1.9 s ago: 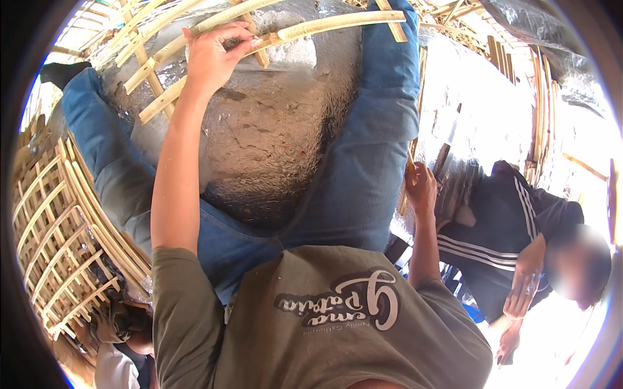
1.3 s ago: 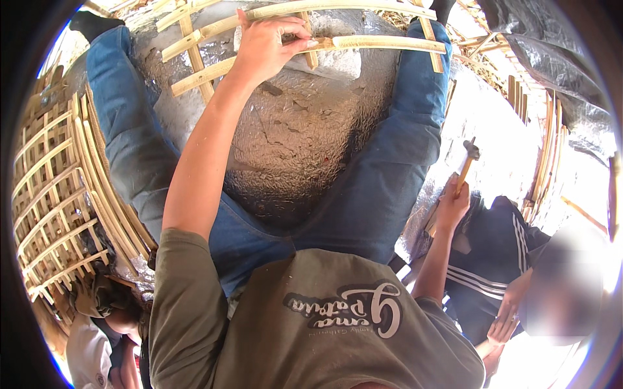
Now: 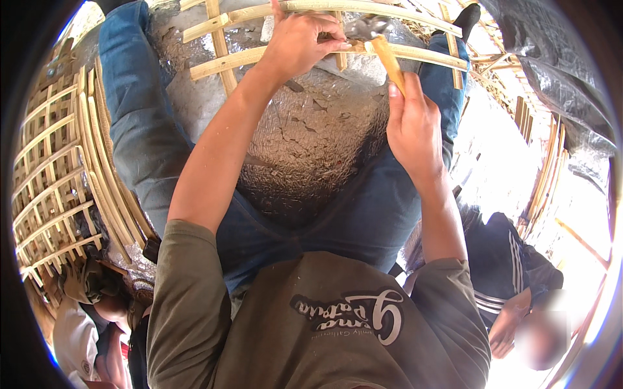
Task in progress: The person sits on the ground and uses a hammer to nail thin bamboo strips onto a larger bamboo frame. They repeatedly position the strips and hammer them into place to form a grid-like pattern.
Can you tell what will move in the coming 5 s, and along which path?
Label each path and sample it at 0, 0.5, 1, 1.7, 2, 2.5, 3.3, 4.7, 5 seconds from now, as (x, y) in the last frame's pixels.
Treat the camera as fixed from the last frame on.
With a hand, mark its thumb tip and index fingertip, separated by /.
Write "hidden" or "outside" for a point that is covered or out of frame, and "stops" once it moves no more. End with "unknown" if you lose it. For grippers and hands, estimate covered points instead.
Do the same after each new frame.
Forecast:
hammer with wooden handle: (395, 74) (397, 75) (396, 77) (403, 79) (407, 70) (411, 33) (405, 40) (396, 49) (395, 50)
bamboo grid frame: (336, 18) (336, 17) (334, 18) (332, 23) (333, 20) (334, 17) (334, 14) outside outside
left hand: (343, 46)/(331, 40) (345, 47)/(334, 40) (347, 49)/(338, 40) (347, 53)/(335, 44) (348, 49)/(338, 39) (342, 49)/(342, 41) (339, 51)/(340, 31) (331, 52)/outside (329, 52)/(325, 6)
right hand: (391, 89)/(397, 86) (393, 91)/(400, 89) (392, 92)/(400, 91) (392, 90)/(401, 89) (397, 78)/(404, 84) (375, 41)/(415, 43) (371, 44)/(412, 46) (368, 48)/(402, 54) (367, 47)/(401, 54)

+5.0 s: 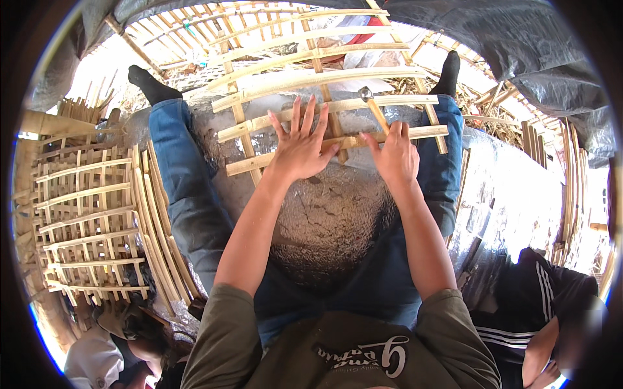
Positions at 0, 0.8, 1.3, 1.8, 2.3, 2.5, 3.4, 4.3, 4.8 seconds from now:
left hand: (335, 146)/(324, 106) (345, 158)/(337, 111) (351, 163)/(343, 118) (355, 171)/(345, 118) (359, 169)/(350, 115) (360, 167)/(350, 116) (358, 156)/(350, 116) (352, 161)/(341, 113) (339, 164)/(338, 114)

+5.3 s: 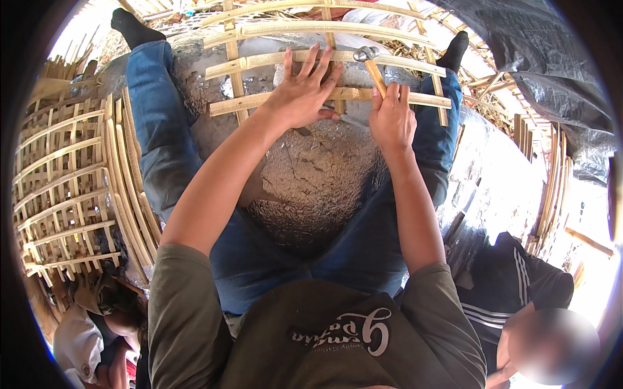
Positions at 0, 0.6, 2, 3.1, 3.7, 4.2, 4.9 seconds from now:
left hand: (336, 116)/(338, 66) (337, 115)/(324, 75) (335, 117)/(323, 80) (343, 119)/(327, 81) (345, 124)/(326, 81) (346, 119)/(335, 69) (350, 111)/(347, 67)

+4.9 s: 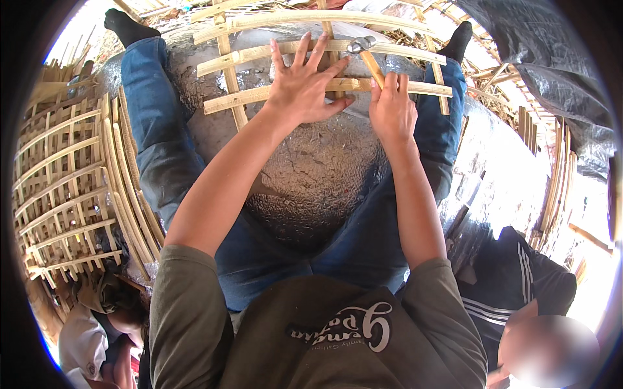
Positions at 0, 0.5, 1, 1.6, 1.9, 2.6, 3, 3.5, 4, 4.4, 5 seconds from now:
hammer with wooden handle: (382, 84) (394, 75) (401, 94) (389, 106) (392, 103) (382, 109) (402, 89) (398, 92) (392, 90) (399, 91) (387, 100)
bamboo grid frame: (327, 27) (325, 25) (327, 27) (330, 34) (327, 32) (330, 37) (329, 40) (332, 46) stops
right hand: (374, 83)/(388, 82) (390, 78)/(396, 80) (396, 101)/(401, 95) (387, 111)/(394, 109) (390, 104)/(397, 104) (384, 115)/(393, 116) (390, 103)/(396, 102) (390, 98)/(398, 103) (385, 104)/(393, 106) stops

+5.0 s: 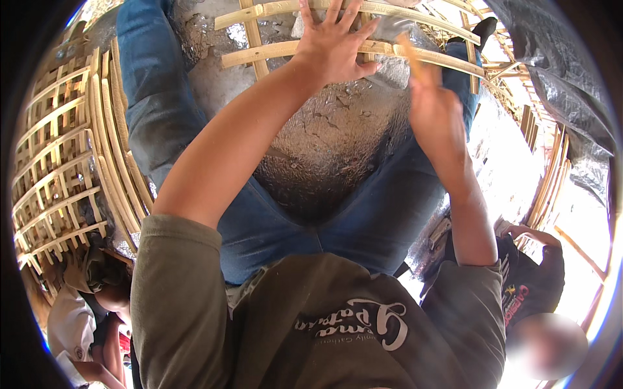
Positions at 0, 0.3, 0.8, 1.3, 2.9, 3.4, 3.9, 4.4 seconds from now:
hammer with wooden handle: (419, 72) (406, 74) (407, 71) (403, 75) (402, 84) (402, 77) (439, 94) (439, 85)
bamboo grid frame: (362, 13) (360, 13) (360, 13) (360, 16) (359, 17) (360, 16) (364, 7) outside
left hand: (372, 60)/(372, 15) (373, 60)/(368, 14) (373, 63)/(367, 16) (373, 59)/(367, 14) (379, 66)/(372, 19) (378, 61)/(371, 15) (377, 64)/(375, 12) (358, 65)/(371, 16)
right hand: (414, 78)/(425, 78) (408, 82)/(420, 83) (405, 83)/(415, 83) (401, 79)/(412, 81) (405, 87)/(413, 92) (404, 83)/(412, 86) (451, 70)/(441, 80) (447, 65)/(433, 76)

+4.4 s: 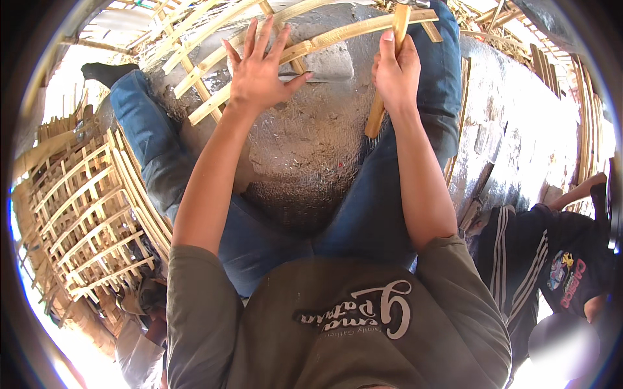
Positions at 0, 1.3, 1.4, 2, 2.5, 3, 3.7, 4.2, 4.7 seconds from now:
hammer with wooden handle: (391, 58) (370, 56) (368, 56) (368, 56) (365, 57) (365, 59) (363, 112) (336, 147) (339, 148)
bamboo grid frame: (273, 14) (267, 10) (266, 10) (268, 9) (268, 9) (259, 1) (258, 3) (264, 8) (265, 10)
left hand: (308, 75)/(291, 26) (301, 77)/(288, 37) (301, 77)/(288, 37) (265, 51)/(252, 40) (260, 60)/(240, 56) (254, 78)/(235, 91) (255, 74)/(244, 87) (253, 72)/(245, 86) (249, 73)/(242, 89)
right hand: (386, 33)/(383, 52) (342, 49)/(367, 48) (340, 48)/(366, 48) (339, 50)/(366, 52) (335, 54)/(364, 53) (337, 60)/(365, 55) (376, 79)/(357, 94) (332, 120)/(327, 130) (334, 118)/(329, 126)

